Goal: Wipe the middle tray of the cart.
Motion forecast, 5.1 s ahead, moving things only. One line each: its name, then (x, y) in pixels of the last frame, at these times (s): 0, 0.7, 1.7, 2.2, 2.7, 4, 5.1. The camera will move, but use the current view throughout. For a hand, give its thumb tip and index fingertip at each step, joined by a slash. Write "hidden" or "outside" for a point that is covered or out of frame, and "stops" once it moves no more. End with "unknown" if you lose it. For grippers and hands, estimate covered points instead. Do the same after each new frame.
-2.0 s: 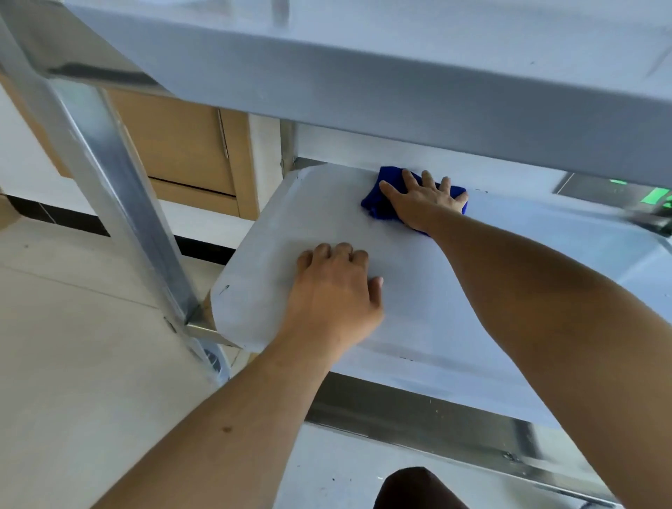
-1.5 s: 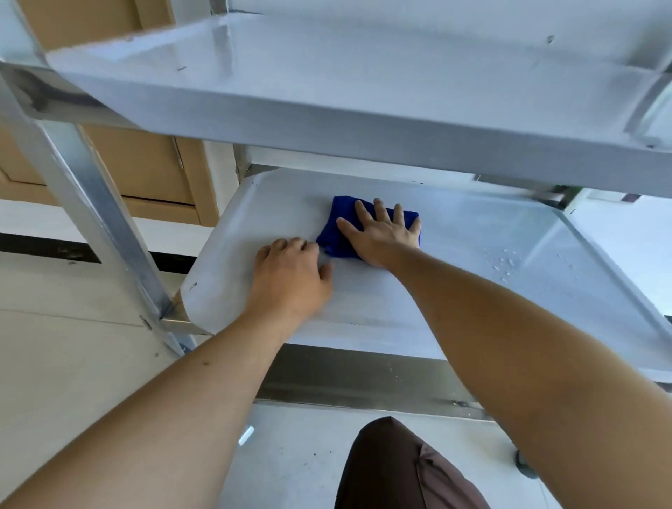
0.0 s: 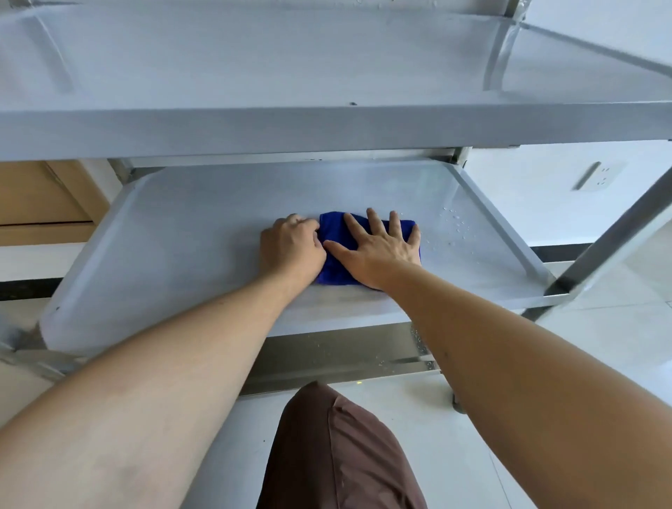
blue cleaning cloth: (362, 247) (333, 179) (450, 273) (471, 246) (437, 181) (197, 195) (246, 233)
left hand: (309, 234)/(313, 232) (311, 232)/(314, 235) (351, 222)/(315, 227) (415, 239)/(400, 241) (414, 240)/(401, 245) (132, 290)/(122, 274) (229, 283)/(221, 275)
right hand: (328, 239)/(348, 211) (312, 175)/(330, 160) (427, 265)/(444, 238) (447, 235)/(466, 215) (424, 173)/(440, 166) (164, 192)/(189, 174) (217, 231)/(236, 205)

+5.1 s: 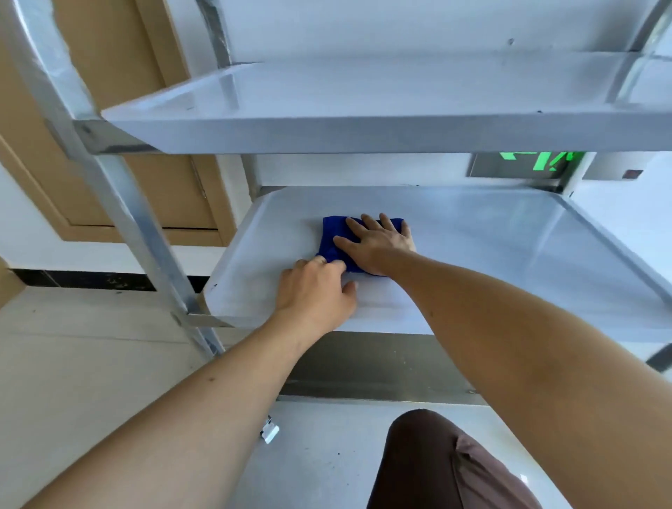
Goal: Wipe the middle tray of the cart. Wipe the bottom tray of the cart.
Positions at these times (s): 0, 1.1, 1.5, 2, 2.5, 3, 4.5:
blue cleaning cloth: (357, 242) (587, 255) (605, 288) (460, 284) (273, 291) (245, 306) (602, 353)
left hand: (352, 279)/(341, 273) (557, 292)/(534, 287) (558, 288)/(537, 292) (385, 290)/(374, 289) (206, 341)/(208, 313) (178, 374)/(186, 352) (506, 424)/(501, 397)
right hand: (337, 237)/(348, 218) (569, 243)/(580, 230) (572, 274)/(587, 260) (420, 275)/(441, 256) (224, 291)/(255, 265) (230, 334)/(221, 291) (588, 378)/(613, 339)

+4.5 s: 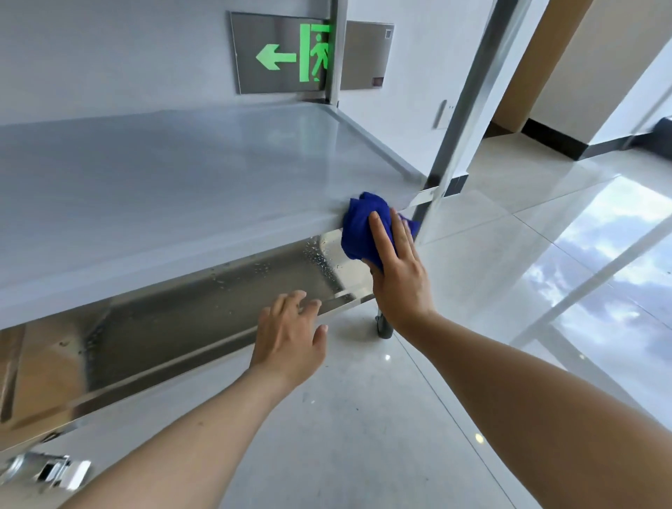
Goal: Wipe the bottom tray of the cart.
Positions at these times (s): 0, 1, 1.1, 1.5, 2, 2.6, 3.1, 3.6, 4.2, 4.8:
blue cleaning cloth: (373, 231) (334, 285) (330, 280) (316, 255) (302, 218) (258, 230) (188, 249) (113, 267) (67, 287) (49, 325)
left hand: (322, 325)/(316, 303) (298, 297)/(296, 297) (297, 296)/(296, 300) (301, 292)/(297, 295) (302, 293)/(299, 295) (298, 296)/(299, 298) (138, 351)/(137, 348) (115, 364)/(116, 364) (113, 371)/(115, 373) (115, 372)/(114, 367)
right hand: (370, 257)/(375, 215) (310, 293)/(313, 268) (306, 289)/(311, 262) (297, 261)/(304, 238) (285, 220)/(292, 207) (237, 234)/(243, 221) (160, 258)/(170, 237) (73, 280)/(89, 254) (18, 288)/(31, 285) (3, 327)/(17, 328)

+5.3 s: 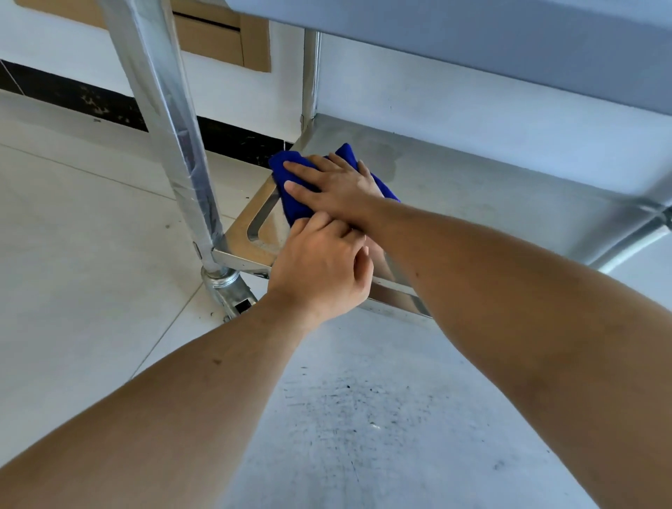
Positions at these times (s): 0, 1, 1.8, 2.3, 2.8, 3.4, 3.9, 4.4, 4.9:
blue cleaning cloth: (320, 185) (541, 241) outside outside (561, 313) (332, 238) (278, 243) (377, 277) (596, 347)
left hand: (359, 246)/(354, 250) (614, 343)/(576, 319) (629, 379)/(608, 367) (631, 386)/(598, 331) (448, 282)/(425, 278) (221, 274)/(232, 257) (147, 277)/(165, 244) (276, 273)/(296, 255) (483, 319)/(500, 298)
right hand: (291, 183)/(288, 162) (513, 229)/(516, 208) outside outside (521, 293)/(531, 266) (283, 233)/(311, 207) (220, 254)/(238, 209) (346, 304)/(339, 253) (557, 369)/(549, 313)

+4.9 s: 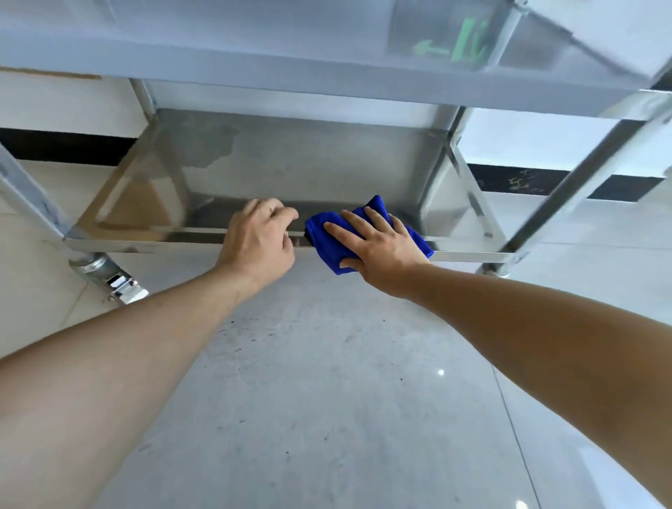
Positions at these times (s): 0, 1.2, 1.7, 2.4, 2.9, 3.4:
blue cleaning cloth: (362, 235) (510, 243) hidden hidden hidden outside
left hand: (277, 235)/(288, 219) (446, 197)/(438, 180) unknown
right hand: (343, 256)/(332, 222) (550, 255)/(499, 214) unknown

